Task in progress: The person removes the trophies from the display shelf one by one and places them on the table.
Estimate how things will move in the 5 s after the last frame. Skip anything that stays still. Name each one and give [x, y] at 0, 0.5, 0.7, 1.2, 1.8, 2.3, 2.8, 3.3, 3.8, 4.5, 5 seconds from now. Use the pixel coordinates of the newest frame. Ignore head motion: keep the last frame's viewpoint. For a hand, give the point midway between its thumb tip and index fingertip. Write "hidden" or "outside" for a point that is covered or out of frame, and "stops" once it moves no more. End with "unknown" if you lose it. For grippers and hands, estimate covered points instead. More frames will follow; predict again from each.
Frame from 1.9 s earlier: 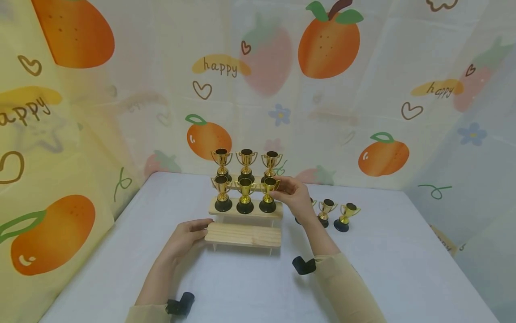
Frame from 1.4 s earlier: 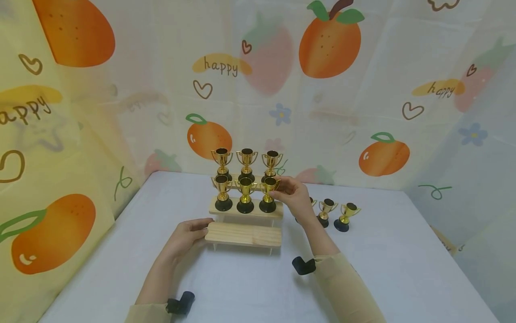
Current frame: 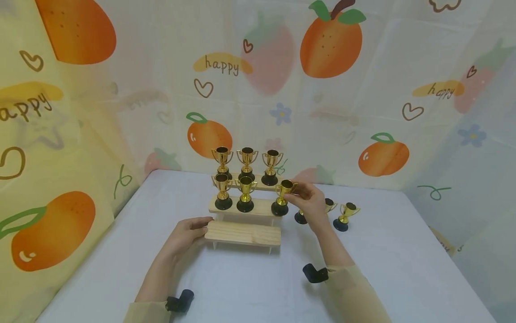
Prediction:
small gold trophy with black base: [283, 197] [296, 199] [300, 202] [306, 207] [306, 214] [307, 218] [307, 220] [307, 223] stops
right hand: [281, 190] [296, 192] [300, 194] [305, 200] [305, 205] [306, 210] [306, 212] [305, 215] stops

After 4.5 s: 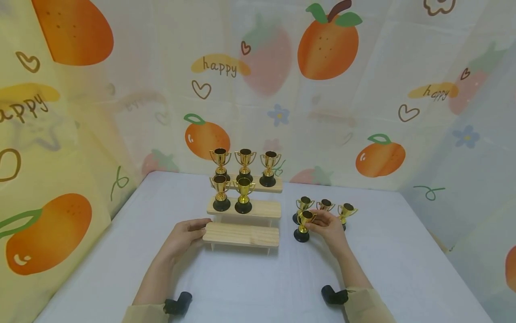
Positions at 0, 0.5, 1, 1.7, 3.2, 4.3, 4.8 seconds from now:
right hand: [302, 218] [302, 219] [301, 217] [303, 209] [266, 198] [243, 188] [241, 186]

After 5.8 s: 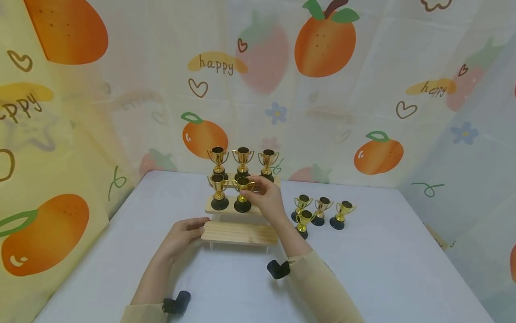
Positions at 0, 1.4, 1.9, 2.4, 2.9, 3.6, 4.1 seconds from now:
small gold trophy with black base: [243, 194] [268, 196] [283, 196] [305, 194] [320, 196] [336, 204] [330, 214]
right hand: [239, 185] [266, 187] [282, 189] [305, 186] [320, 188] [335, 196] [328, 206]

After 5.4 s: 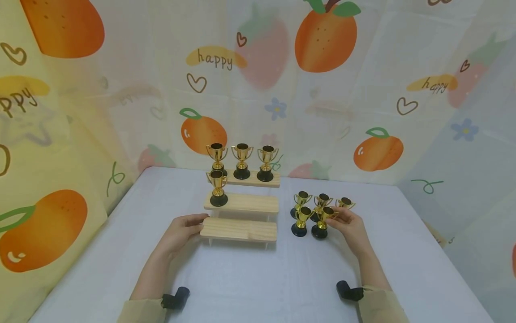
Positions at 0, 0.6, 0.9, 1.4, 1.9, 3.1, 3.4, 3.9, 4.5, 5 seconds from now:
right hand: [321, 215] [320, 217] [320, 218] [319, 217] [320, 214] [301, 193] [276, 195] [243, 194] [226, 185] [219, 181]

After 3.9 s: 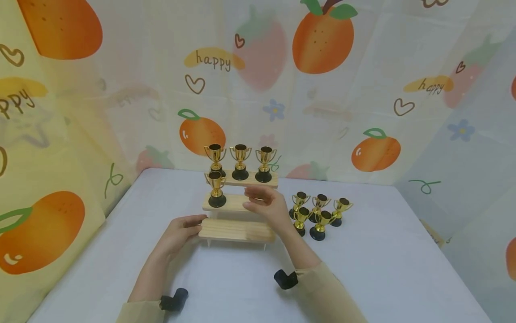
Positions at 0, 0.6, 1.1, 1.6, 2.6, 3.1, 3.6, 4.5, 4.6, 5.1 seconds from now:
small gold trophy with black base: [216, 189] [216, 189] [216, 189] [215, 189] [219, 189] [229, 191] [244, 190] [288, 188] [293, 188] [320, 187]
right hand: [242, 195] [224, 186] [217, 182] [212, 180] [216, 180] [226, 182] [241, 183] [286, 182] [292, 182] [319, 182]

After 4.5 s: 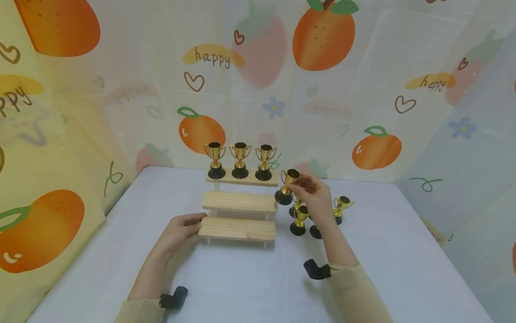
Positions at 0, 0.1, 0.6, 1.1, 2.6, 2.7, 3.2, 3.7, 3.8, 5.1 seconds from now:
small gold trophy with black base: [288, 187] [293, 187] [321, 186] [342, 189] [349, 218] [348, 220] [345, 225] stops
right hand: [286, 180] [292, 180] [320, 181] [341, 184] [346, 213] [345, 214] [342, 219] stops

